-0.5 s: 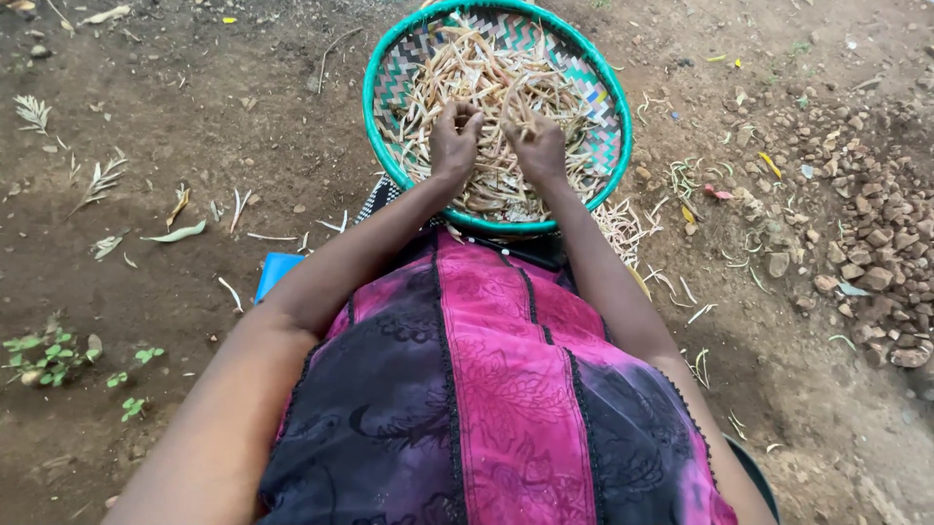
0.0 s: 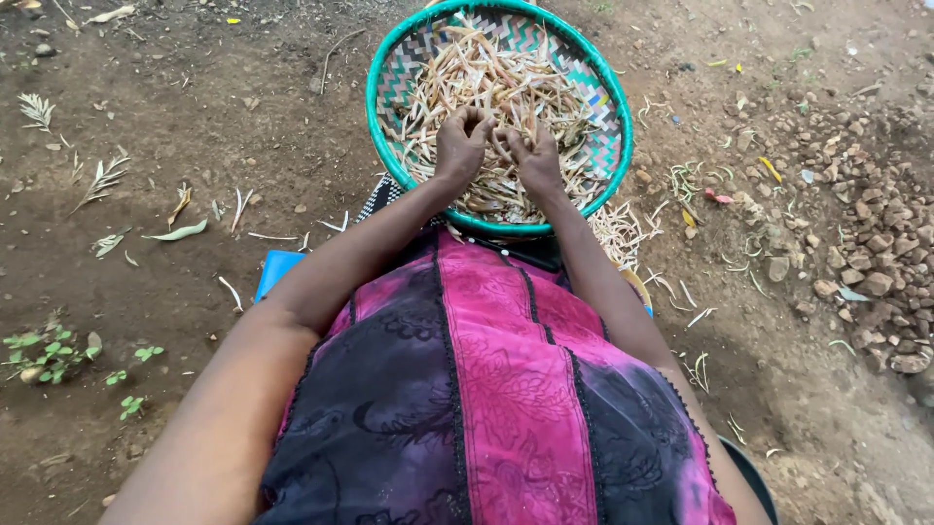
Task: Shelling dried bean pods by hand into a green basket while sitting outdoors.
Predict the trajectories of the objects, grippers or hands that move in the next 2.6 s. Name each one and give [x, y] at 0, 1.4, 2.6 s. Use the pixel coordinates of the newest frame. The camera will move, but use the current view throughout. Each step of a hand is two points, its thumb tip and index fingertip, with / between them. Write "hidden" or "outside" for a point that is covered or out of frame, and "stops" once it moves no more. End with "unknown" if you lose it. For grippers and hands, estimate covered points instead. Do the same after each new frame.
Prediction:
left hand: [493, 118]/[492, 123] [512, 111]/[502, 122] [498, 119]/[501, 123]
right hand: [501, 123]/[499, 120] [508, 119]/[510, 125] [511, 125]/[513, 136]

